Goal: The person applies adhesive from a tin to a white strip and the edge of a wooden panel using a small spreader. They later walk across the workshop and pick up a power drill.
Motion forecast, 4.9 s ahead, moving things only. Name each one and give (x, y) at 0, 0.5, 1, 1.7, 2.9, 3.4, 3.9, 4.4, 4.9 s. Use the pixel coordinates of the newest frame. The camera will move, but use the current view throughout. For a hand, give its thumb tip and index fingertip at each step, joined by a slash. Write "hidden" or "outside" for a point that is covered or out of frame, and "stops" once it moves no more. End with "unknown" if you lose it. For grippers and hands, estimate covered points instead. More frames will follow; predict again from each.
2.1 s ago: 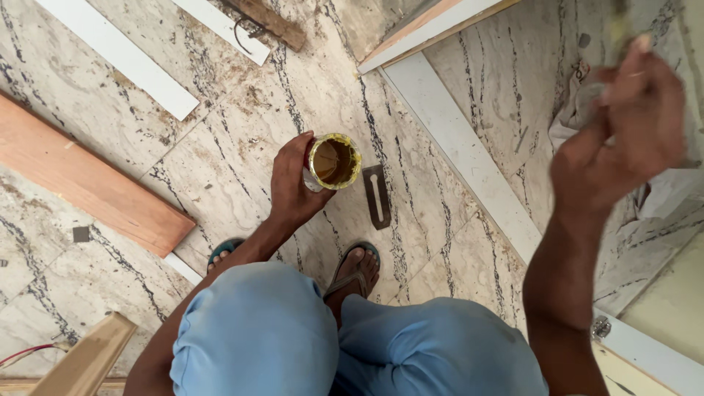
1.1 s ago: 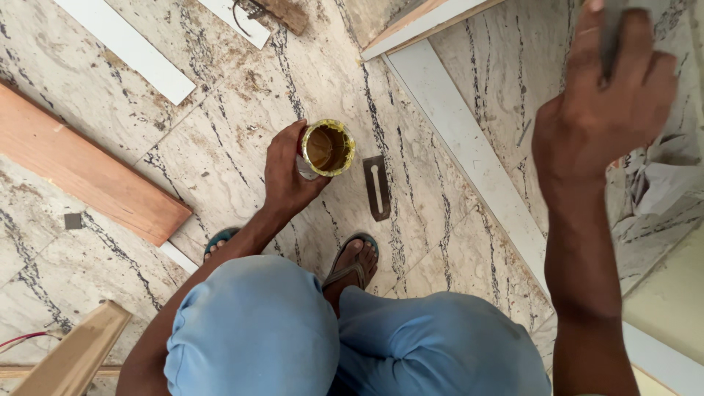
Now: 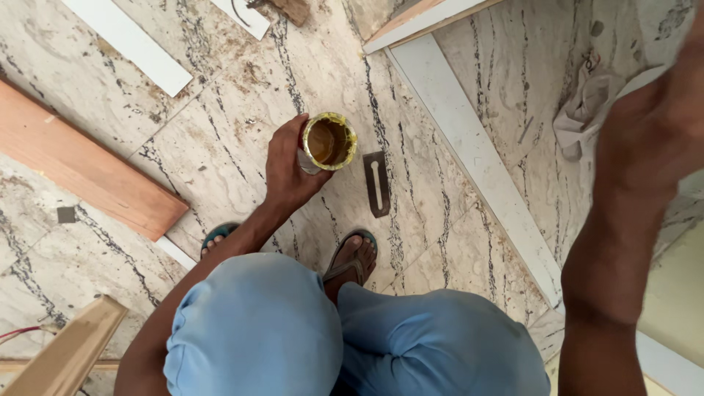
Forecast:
small white and grey spreader strip: (644, 40) (566, 37) (564, 39) (575, 45) (501, 46) (516, 49) (507, 53) (522, 52) (494, 55)
right hand: (693, 79)/(697, 26) (567, 54)/(556, 14) (558, 68)/(554, 15) (562, 63)/(561, 13) (511, 72)/(499, 32) (507, 66)/(507, 32) (498, 74)/(497, 40) (506, 73)/(508, 41) (487, 81)/(482, 45)

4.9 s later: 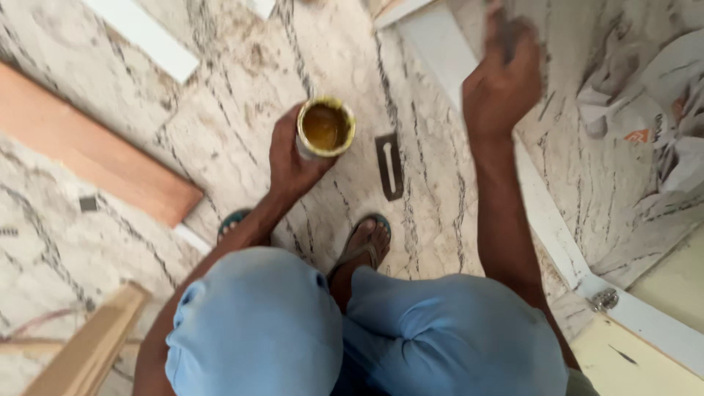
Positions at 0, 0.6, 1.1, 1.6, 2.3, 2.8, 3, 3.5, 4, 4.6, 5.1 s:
open red adhesive tin: (324, 129) (315, 131) (310, 136) (316, 139) (333, 131) (335, 129) (337, 132) (330, 130) (328, 128) stops
small white and grey spreader strip: (507, 27) (541, 1) (522, 49) (505, 92) (419, 125) (379, 140) (366, 145) (371, 149) (375, 151) (371, 142) (362, 141)
left hand: (338, 152)/(305, 108) (330, 156)/(301, 108) (324, 159)/(297, 111) (329, 160)/(300, 111) (337, 151)/(311, 97) (328, 148)/(313, 99) (329, 148)/(315, 104) stops
right hand: (500, 57)/(494, 17) (524, 23)/outside (587, 35)/outside (505, 108)/(502, 72) (409, 177)/(405, 123) (399, 170)/(382, 143) (375, 163)/(365, 152) (390, 155)/(379, 145) (381, 167)/(385, 147) (376, 161)/(374, 142) (369, 164)/(366, 143)

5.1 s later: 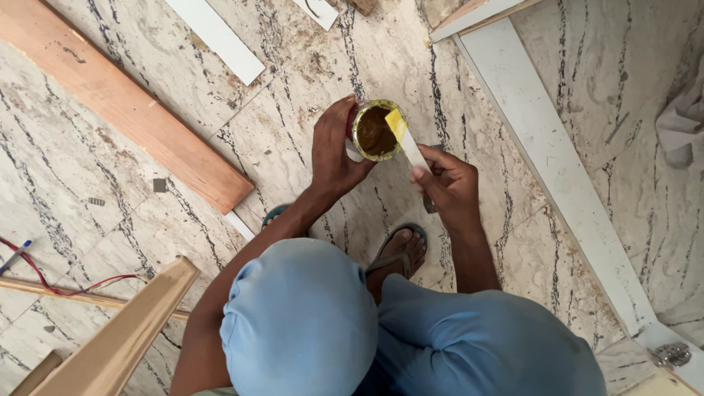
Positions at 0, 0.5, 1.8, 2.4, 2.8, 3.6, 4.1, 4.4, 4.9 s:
open red adhesive tin: (375, 130) (375, 129) (377, 132) (372, 144) (312, 111) (337, 121) stops
small white and grey spreader strip: (409, 146) (405, 151) (444, 146) (445, 134) (504, 108) (535, 62) (513, 72) (501, 63) (480, 75)
left hand: (381, 150)/(353, 101) (381, 149)/(351, 101) (387, 157)/(354, 104) (392, 166)/(358, 110) (348, 136)/(305, 97) (363, 147)/(321, 100) stops
right hand: (415, 169)/(414, 148) (419, 165)/(416, 145) (443, 167)/(454, 139) (442, 151)/(454, 123) (494, 122)/(509, 101) (535, 67)/(547, 36) (517, 73)/(527, 50) (505, 70)/(514, 50) (488, 91)/(494, 67)

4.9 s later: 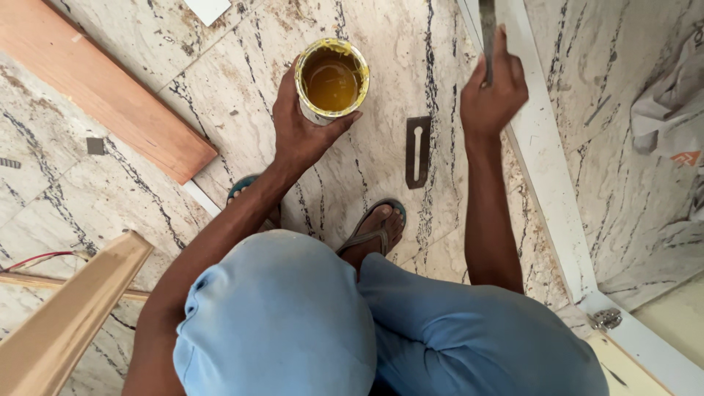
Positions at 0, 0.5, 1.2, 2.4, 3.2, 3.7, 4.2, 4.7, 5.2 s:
open red adhesive tin: (331, 80) (338, 88) (341, 91) (341, 94) (344, 101) (342, 98) (342, 100) (359, 104) (362, 105)
small white and grey spreader strip: (488, 35) (518, 32) (571, 27) (611, 40) (508, 38) (487, 38) (454, 59) (452, 123) (439, 136)
left hand: (357, 115)/(311, 54) (360, 122)/(318, 59) (361, 125)/(322, 63) (359, 129)/(321, 69) (362, 131)/(324, 73) (361, 132)/(322, 74) (361, 128)/(326, 71) (364, 128)/(338, 66) (365, 129)/(341, 68)
right hand: (494, 55)/(507, 27) (569, 51)/(568, 17) (569, 31)/outside (609, 42)/outside (512, 47)/(506, 16) (491, 51)/(485, 22) (470, 75)/(452, 58) (454, 145)/(467, 111) (458, 148)/(459, 109)

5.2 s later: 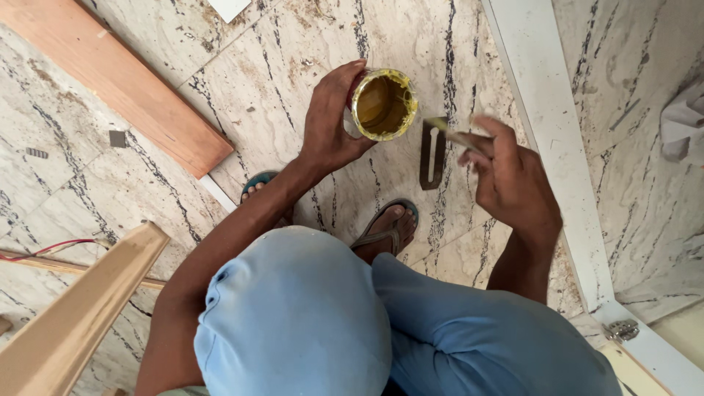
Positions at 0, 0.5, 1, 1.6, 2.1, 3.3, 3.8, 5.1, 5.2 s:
small white and grey spreader strip: (458, 137) (423, 130) (413, 132) (412, 118) (431, 137) (427, 139) (414, 130) stops
right hand: (476, 150)/(479, 111) (441, 137)/(429, 129) (432, 141)/(420, 129) (428, 126)/(416, 122) (436, 153)/(441, 132) (431, 157)/(440, 138) (430, 142)/(426, 128) (427, 145)/(417, 135) (428, 144)/(422, 131)

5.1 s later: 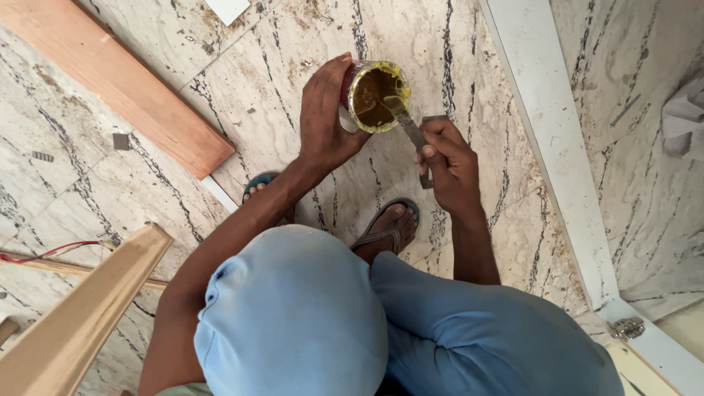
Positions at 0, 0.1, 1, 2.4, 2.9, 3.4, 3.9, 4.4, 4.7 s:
open red adhesive tin: (375, 96) (375, 95) (369, 102) (328, 77) (334, 85) (337, 86) stops
small white and grey spreader strip: (411, 130) (411, 128) (434, 119) (492, 36) (488, 57) (482, 49) (476, 52) (510, 49) (516, 48)
left hand: (379, 116)/(349, 61) (378, 116)/(349, 61) (387, 127)/(353, 62) (360, 111)/(324, 64) (363, 118)/(332, 71) (364, 119)/(333, 73) stops
right hand: (425, 143)/(414, 132) (426, 141)/(419, 129) (438, 130)/(428, 113) (494, 42)/(503, 21) (478, 70)/(505, 44) (481, 54)/(490, 37) (479, 37)/(480, 34) (511, 32)/(509, 50) (517, 30)/(514, 41)

